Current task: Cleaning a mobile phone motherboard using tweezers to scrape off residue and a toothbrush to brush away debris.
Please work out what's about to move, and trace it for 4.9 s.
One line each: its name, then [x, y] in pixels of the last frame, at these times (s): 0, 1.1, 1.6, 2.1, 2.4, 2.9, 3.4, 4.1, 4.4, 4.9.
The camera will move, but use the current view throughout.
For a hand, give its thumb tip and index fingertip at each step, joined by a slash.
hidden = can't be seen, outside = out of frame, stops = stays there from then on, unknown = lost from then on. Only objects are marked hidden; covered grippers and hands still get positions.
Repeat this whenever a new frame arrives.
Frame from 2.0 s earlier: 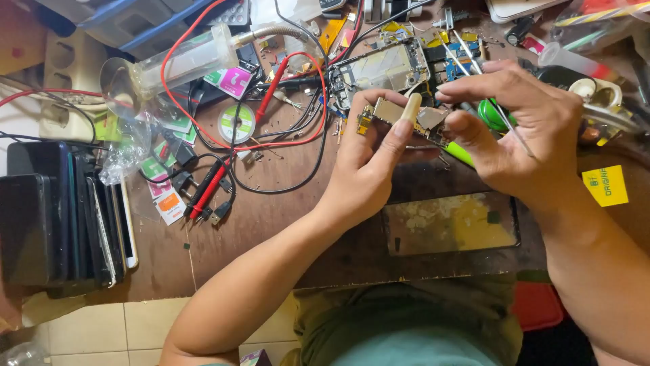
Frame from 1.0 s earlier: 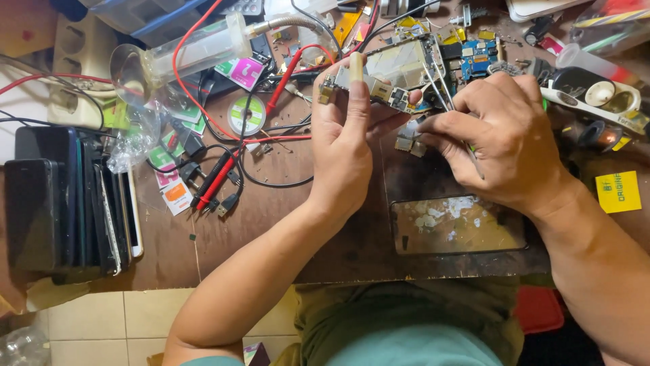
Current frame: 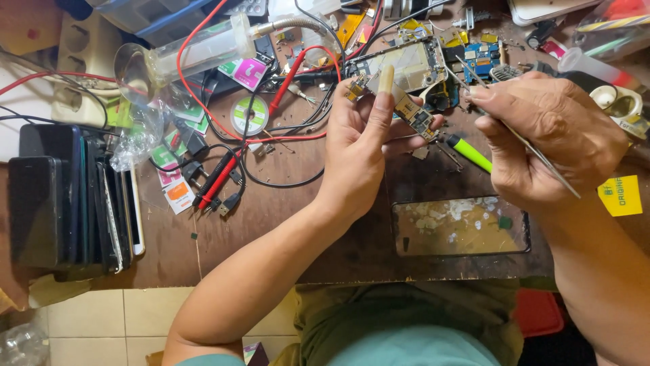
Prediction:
phone motherboard: [396, 104] [403, 101] [410, 104] [416, 106] [418, 122] [426, 156] [431, 108] [409, 90] [407, 89] [413, 93]
metal tweezers: [520, 136] [519, 141] [514, 148] [516, 151] [546, 141] [485, 140] [508, 122] [507, 120] [518, 126] [543, 106]
long metal shield plate: hidden [410, 100] [410, 100] [414, 103] [422, 118] [427, 155] [448, 104] [425, 91] stops
left hand: [387, 96]/[380, 91] [392, 101]/[392, 89] [392, 104]/[405, 88] [365, 98]/[412, 82] [402, 107]/[401, 100] [429, 129]/[443, 104] [371, 84]/[421, 77] [398, 85]/[410, 74] [394, 85]/[406, 72] [399, 90]/[399, 79]
right hand: [480, 114]/[477, 94] [473, 126]/[480, 111] [464, 135]/[470, 115] [463, 134]/[468, 122] [487, 125]/[483, 98] [437, 133]/[443, 111] [478, 99]/[473, 95] [461, 123]/[464, 98] [474, 106]/[494, 82] [491, 98]/[495, 78]

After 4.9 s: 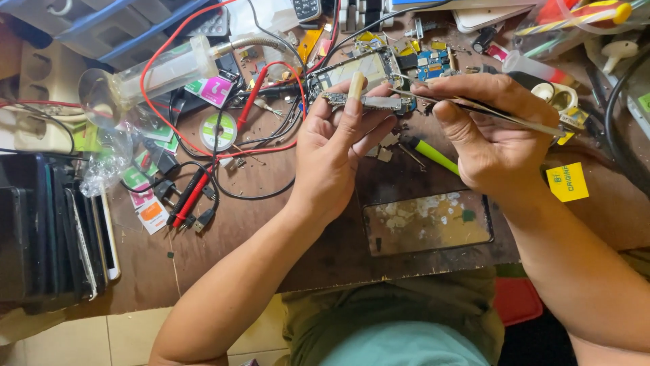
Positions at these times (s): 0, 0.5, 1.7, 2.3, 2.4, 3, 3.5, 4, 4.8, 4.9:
phone motherboard: [368, 103] [366, 104] [367, 106] [367, 108] [363, 107] [357, 105] [353, 106] stops
metal tweezers: [479, 109] [481, 109] [490, 115] [488, 116] [481, 119] [478, 128] [467, 130] [462, 137] [460, 141] [456, 142]
long metal shield plate: [381, 103] [379, 104] [381, 106] [380, 108] [377, 108] [371, 106] [367, 106] stops
left hand: [353, 101]/[355, 91] [352, 103]/[353, 91] [354, 105]/[357, 99] [354, 104]/[358, 100] [353, 103]/[359, 97] [351, 100]/[352, 101] [348, 101]/[347, 105] [350, 99]/[353, 101] [348, 100]/[350, 98] [347, 99]/[347, 101]
right hand: [435, 104]/[435, 85] [438, 107]/[447, 90] [442, 108]/[451, 98] [436, 110]/[440, 98] [427, 117]/[437, 103] [432, 124]/[443, 110] [423, 125]/[436, 115] [417, 130]/[425, 118] [417, 128]/[417, 113] [415, 131]/[424, 111]

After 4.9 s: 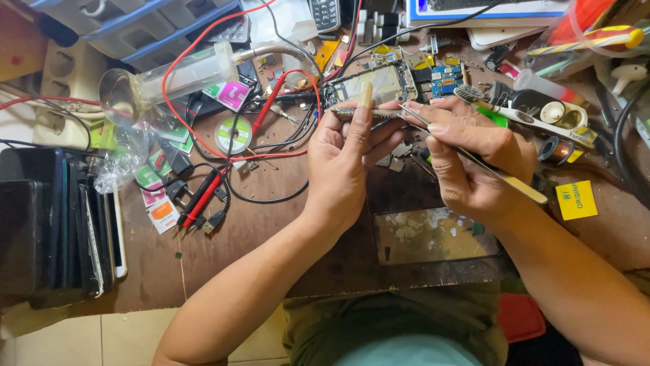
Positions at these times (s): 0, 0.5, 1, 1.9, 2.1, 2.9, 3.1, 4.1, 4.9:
phone motherboard: [368, 115] [376, 116] [378, 117] [370, 115] [368, 115] [377, 121] stops
metal tweezers: [473, 158] [500, 147] [493, 157] [449, 180] [456, 174] [494, 129] [499, 134] [500, 163] [510, 155]
long metal shield plate: [382, 115] [391, 118] [391, 120] [384, 115] [383, 116] [393, 122] stops
left hand: [365, 111]/[364, 112] [368, 111]/[377, 109] [370, 115]/[380, 105] [366, 115]/[368, 111] [365, 115]/[367, 111] [378, 118]/[382, 115] [376, 120]/[381, 114] [365, 114]/[374, 108] [367, 114]/[376, 112]
right hand: [432, 145]/[442, 125] [456, 129]/[443, 124] [447, 147]/[451, 124] [414, 158]/[418, 147] [417, 152]/[426, 135] [454, 126]/[463, 115] [454, 130]/[457, 115] [445, 149]/[427, 128] [454, 146]/[445, 126]

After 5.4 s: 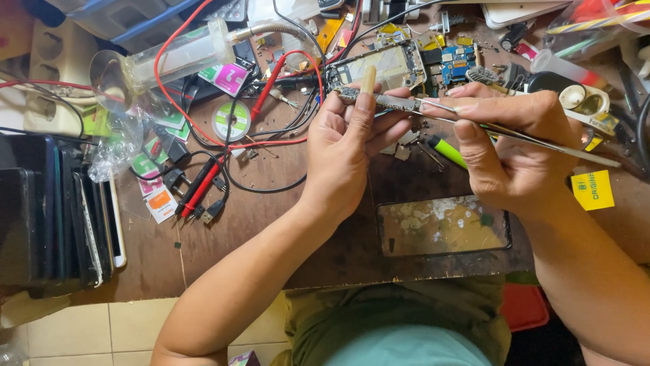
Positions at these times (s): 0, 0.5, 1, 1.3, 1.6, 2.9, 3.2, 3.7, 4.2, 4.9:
phone motherboard: [379, 101] [369, 100] [366, 96] [368, 96] [370, 95] [368, 96] [367, 97] [360, 95] [372, 99] [373, 100]
metal tweezers: [518, 134] [484, 158] [467, 160] [495, 130] [504, 127] [504, 133] [495, 139] [444, 168] [497, 133] [492, 140]
long metal shield plate: [394, 102] [386, 100] [381, 95] [383, 96] [386, 97] [386, 99] [385, 100] [376, 94] [389, 101] [389, 103]
left hand: [368, 95]/[374, 93] [364, 94]/[368, 93] [356, 90]/[365, 92] [360, 89]/[369, 86] [361, 90]/[370, 87] [363, 97]/[366, 90] [365, 95]/[366, 92] [356, 95]/[357, 93] [369, 100]/[374, 93] [370, 99]/[376, 97]
right hand: [458, 121]/[444, 101] [434, 138]/[448, 123] [426, 135]/[439, 124] [442, 125]/[437, 104] [447, 122]/[425, 106] [446, 125]/[423, 107] [442, 125]/[424, 105] [417, 140]/[420, 133] [437, 125]/[415, 109] [438, 130]/[443, 113]

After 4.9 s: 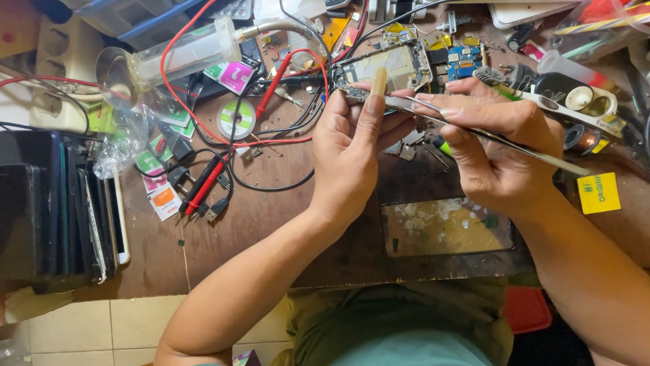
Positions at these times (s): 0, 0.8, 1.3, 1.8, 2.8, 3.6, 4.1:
phone motherboard: [379, 100] [384, 101] [385, 103] [376, 104] [364, 104] [371, 107] [322, 82]
metal tweezers: [500, 140] [488, 143] [489, 147] [463, 167] [484, 158] [479, 151] [512, 145]
long metal shield plate: [395, 103] [401, 100] [403, 100] [393, 104] [390, 100] [403, 95] [419, 105]
left hand: [376, 99]/[382, 97] [383, 102]/[384, 93] [386, 108]/[386, 94] [380, 104]/[377, 95] [370, 100]/[362, 96] [382, 103]/[373, 94] [303, 79]/[306, 79]
right hand: [445, 130]/[450, 113] [437, 128]/[437, 106] [445, 119]/[440, 107] [419, 143]/[415, 135] [433, 136]/[443, 124] [435, 128]/[441, 117] [457, 126]/[461, 120]

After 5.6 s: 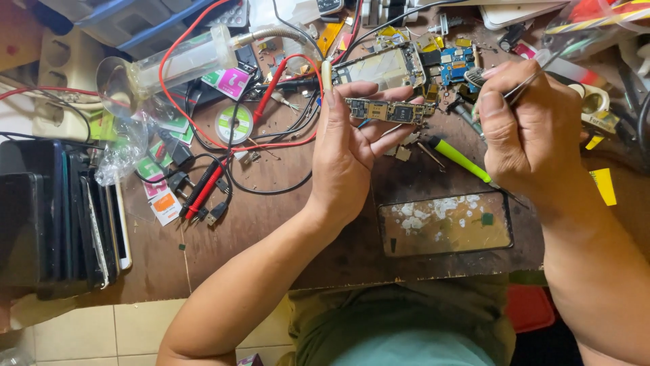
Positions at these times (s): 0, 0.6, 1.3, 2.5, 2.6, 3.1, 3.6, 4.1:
phone motherboard: [386, 111] [401, 119] [411, 124] [406, 115] [408, 115] [409, 114] [409, 114] [419, 115]
metal tweezers: [518, 86] [518, 91] [528, 117] [482, 99] [480, 99] [462, 141] [454, 144] [452, 146]
left hand: [336, 97]/[371, 94] [343, 96]/[380, 92] [386, 107]/[395, 109] [381, 115]/[396, 97] [384, 118]/[398, 95] [387, 119]/[400, 97] [391, 122]/[398, 99] [387, 106]/[381, 93]
right hand: [491, 95]/[492, 96] [427, 155]/[487, 117] [430, 148]/[491, 128] [436, 116]/[434, 80] [437, 116]/[434, 77] [441, 112]/[466, 121] [439, 112]/[463, 118] [437, 110]/[451, 97]

